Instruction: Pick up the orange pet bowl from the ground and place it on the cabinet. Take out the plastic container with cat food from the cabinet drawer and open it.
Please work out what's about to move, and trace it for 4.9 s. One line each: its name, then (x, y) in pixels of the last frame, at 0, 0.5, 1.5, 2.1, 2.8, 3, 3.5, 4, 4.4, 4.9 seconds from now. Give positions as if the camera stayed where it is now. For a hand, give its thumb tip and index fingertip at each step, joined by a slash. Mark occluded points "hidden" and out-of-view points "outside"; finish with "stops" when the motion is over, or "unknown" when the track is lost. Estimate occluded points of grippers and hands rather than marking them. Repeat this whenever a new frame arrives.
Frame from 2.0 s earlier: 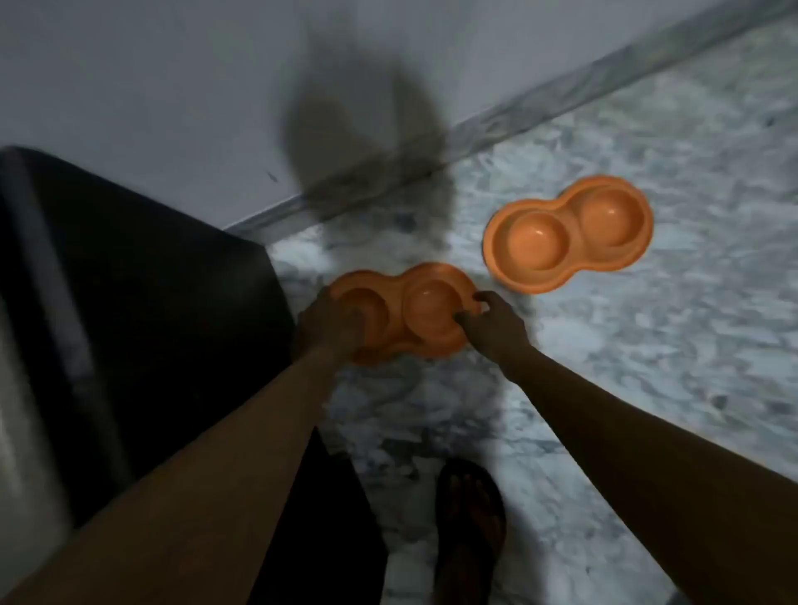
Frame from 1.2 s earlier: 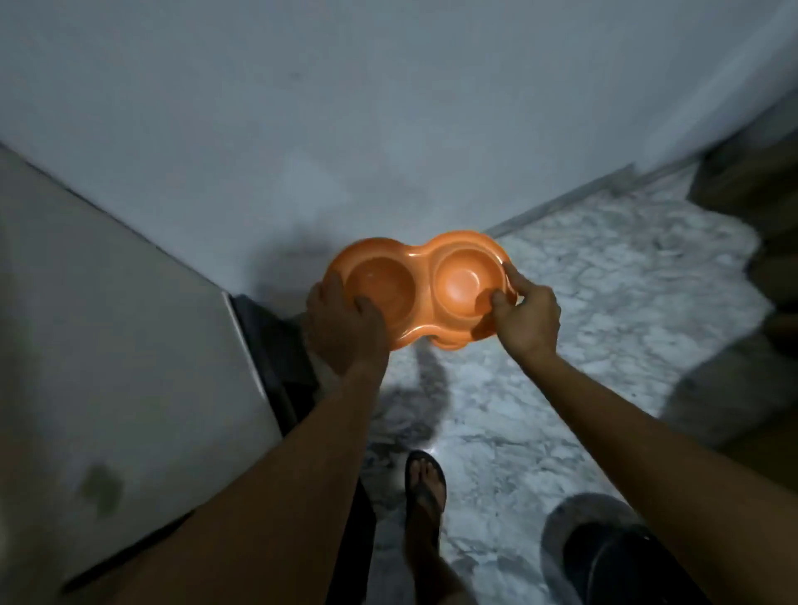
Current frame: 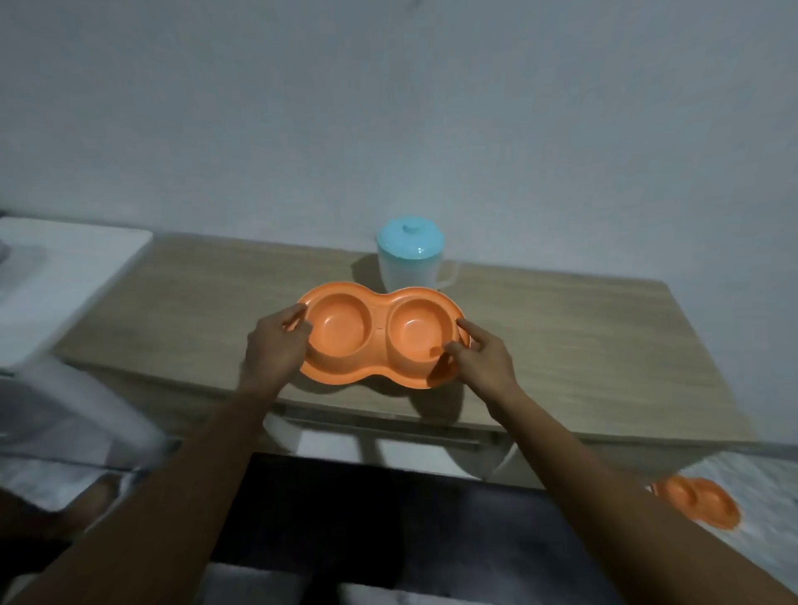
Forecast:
orange double pet bowl: (379, 334) (331, 329) stops
clear plastic cat food container: hidden hidden (321, 410) (286, 458) (197, 295) (214, 279) (228, 287) (228, 282) (228, 281) (207, 267)
clear container lid with blue seal: hidden hidden hidden (300, 436) (217, 282) (233, 269) (247, 282) (246, 281) (247, 279) (217, 294)
left hand: (308, 319)/(305, 303) (270, 313)/(270, 305) (308, 406)/(296, 398) (259, 445)/(257, 439) (165, 276)/(167, 276) (190, 266)/(186, 260) (206, 272)/(207, 264) (245, 256)/(230, 270) (245, 257)/(241, 261) (178, 278)/(176, 271)
right hand: (447, 339)/(459, 317) (378, 325)/(396, 322) (346, 414)/(353, 401) (312, 461)/(314, 458) (227, 278)/(231, 281) (244, 264)/(246, 265) (261, 272)/(274, 273) (223, 283)/(218, 297) (224, 281)/(224, 294) (224, 302)/(225, 302)

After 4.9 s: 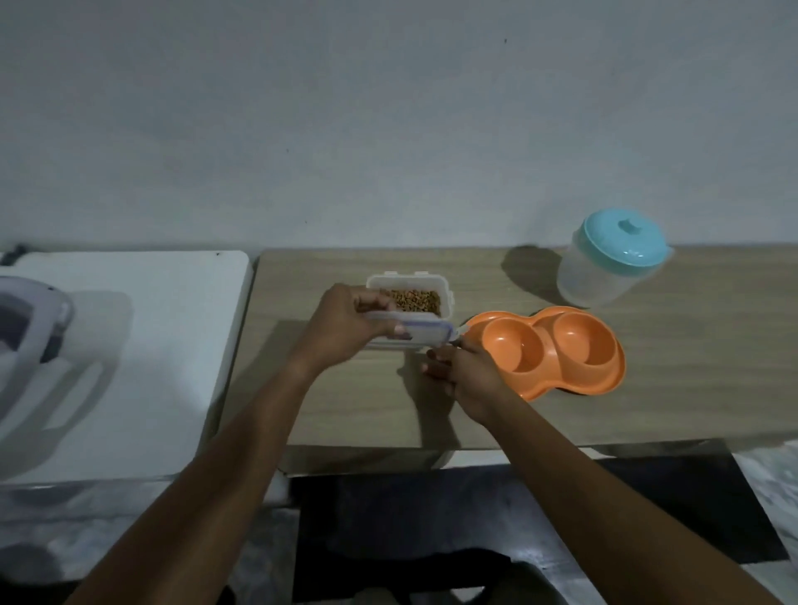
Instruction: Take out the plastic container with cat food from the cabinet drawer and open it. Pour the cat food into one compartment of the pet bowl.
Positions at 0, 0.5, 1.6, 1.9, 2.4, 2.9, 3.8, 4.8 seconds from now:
clear plastic cat food container: (410, 299) (410, 299) (567, 291) (591, 305) (586, 299) (592, 303) (561, 289) (482, 272)
clear container lid with blue seal: (409, 331) (394, 376) (389, 381) stops
left hand: (403, 330)/(398, 321) (408, 421)/(399, 397) (535, 352)/(495, 311) (550, 386)/(506, 328) (551, 387)/(512, 327) (557, 386)/(506, 329) (548, 387)/(508, 329) (563, 384)/(489, 321)
right hand: (434, 344)/(429, 341) (430, 383)/(430, 360) (611, 280)/(615, 263) (622, 286)/(632, 259) (610, 286)/(624, 252) (615, 287)/(628, 252) (606, 277)/(610, 264) (592, 270)/(583, 261)

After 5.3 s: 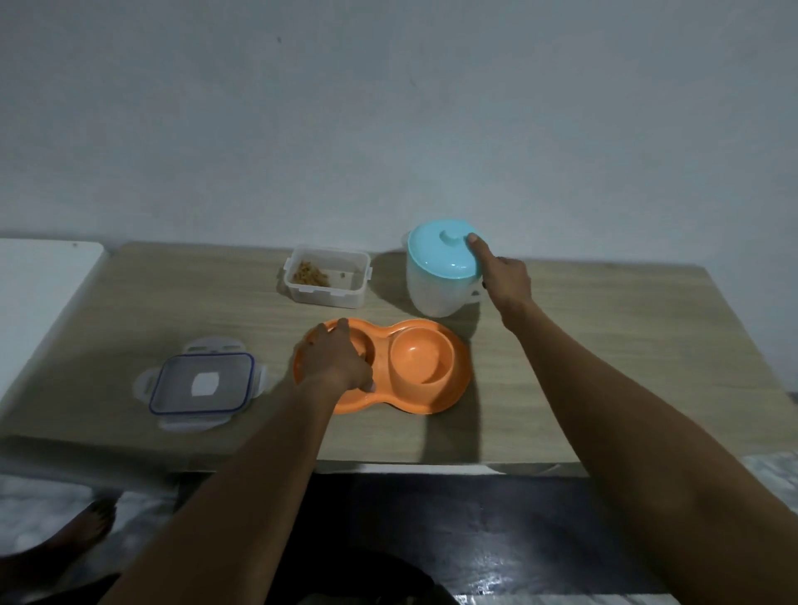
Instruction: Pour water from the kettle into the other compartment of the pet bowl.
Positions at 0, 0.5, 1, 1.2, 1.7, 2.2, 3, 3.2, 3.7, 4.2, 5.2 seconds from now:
clear pitcher with blue lid: (444, 267) (466, 281) (485, 311) (484, 313) (485, 316) (484, 314) (477, 311) (479, 312) (485, 310) (482, 288) (448, 272)
right hand: (472, 237)/(473, 272) (480, 246)/(518, 276) (464, 287)/(534, 287) (460, 293)/(529, 291) (454, 299)/(523, 293) (450, 299)/(513, 292) (443, 296)/(505, 283) (446, 295)/(516, 285) (474, 282)/(536, 293) (508, 258)/(532, 297) (476, 246)/(486, 281)

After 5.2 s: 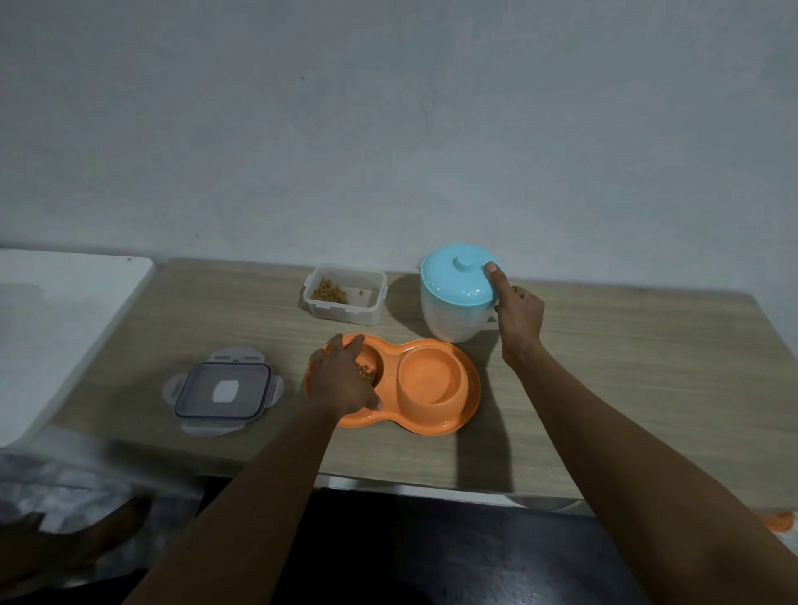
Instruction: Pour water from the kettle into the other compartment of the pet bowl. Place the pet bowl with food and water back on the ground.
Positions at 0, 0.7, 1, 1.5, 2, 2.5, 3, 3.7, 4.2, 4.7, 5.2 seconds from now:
orange double pet bowl: (391, 384) (388, 383) (387, 384) (387, 381) (521, 422) outside outside outside (758, 491) (666, 483) (684, 491)
left hand: (379, 407)/(355, 333) (357, 360)/(325, 335) (325, 366)/(325, 361) (321, 359)/(322, 344) (432, 379)/(418, 347) outside outside outside (708, 489)/(701, 479) (629, 484)/(621, 469) (694, 486)/(679, 469)
right hand: (486, 267)/(497, 302) (464, 375)/(464, 384) (465, 379)/(466, 390) (464, 385)/(474, 387) (641, 442)/(637, 428) outside outside outside (789, 500)/(787, 494) (687, 485)/(690, 485) (729, 488)/(734, 487)

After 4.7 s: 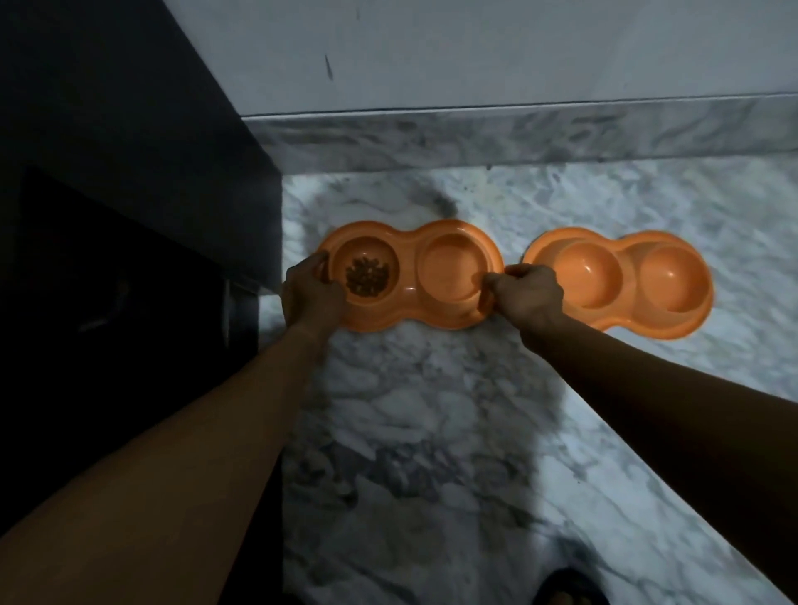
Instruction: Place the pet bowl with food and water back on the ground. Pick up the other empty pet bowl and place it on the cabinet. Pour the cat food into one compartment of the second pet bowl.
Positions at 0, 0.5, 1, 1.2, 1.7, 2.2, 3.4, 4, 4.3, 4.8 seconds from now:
orange double pet bowl: (409, 274) (439, 287) (439, 287) (439, 287) (439, 287) (439, 287) (439, 287) hidden hidden hidden
orange double pet bowl: (620, 282) (620, 282) (586, 281) (625, 284) hidden hidden hidden hidden hidden hidden
left hand: (333, 290)/(333, 257) (484, 271)/(462, 234) (574, 296)/(544, 272) (630, 294)/(588, 258) unknown
right hand: (480, 272)/(502, 271) (576, 261)/(594, 259) (696, 311)/(698, 315) (771, 326)/(768, 326) unknown

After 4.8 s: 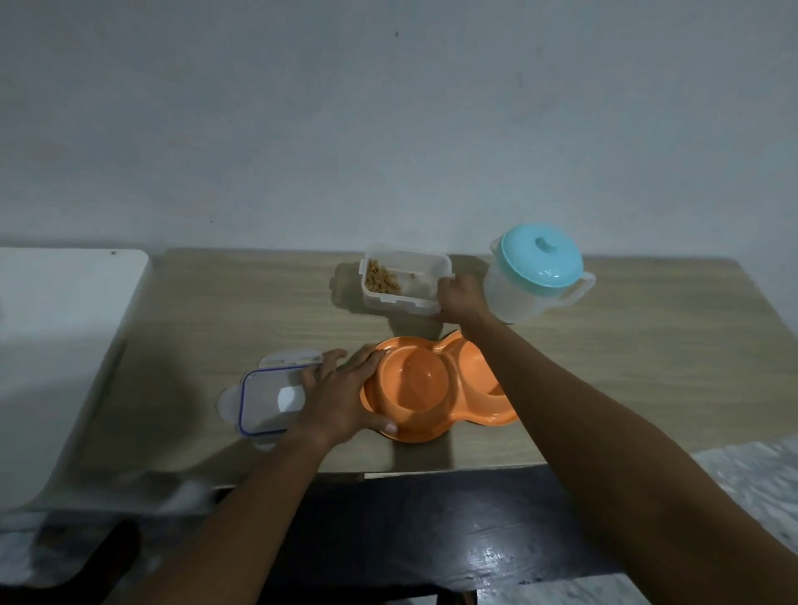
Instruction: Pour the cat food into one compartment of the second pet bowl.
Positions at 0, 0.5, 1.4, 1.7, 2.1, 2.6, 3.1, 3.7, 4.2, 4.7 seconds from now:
clear plastic cat food container: (407, 279) (461, 306) (472, 330) (475, 331) (471, 340) (464, 336) (466, 335) stops
left hand: (399, 429)/(383, 346) (424, 428)/(401, 349) (429, 427)/(413, 349) (430, 426)/(412, 348) (428, 428)/(409, 351) (430, 427)/(411, 347) (426, 423)/(415, 349) (433, 423)/(418, 344) stops
right hand: (445, 281)/(437, 296) (498, 315)/(492, 300) (505, 340)/(514, 311) (504, 343)/(516, 311) (491, 353)/(509, 315) (478, 347)/(499, 308) (484, 348)/(504, 311) (486, 350)/(506, 310) (487, 347)/(509, 307) (489, 346)/(512, 306)

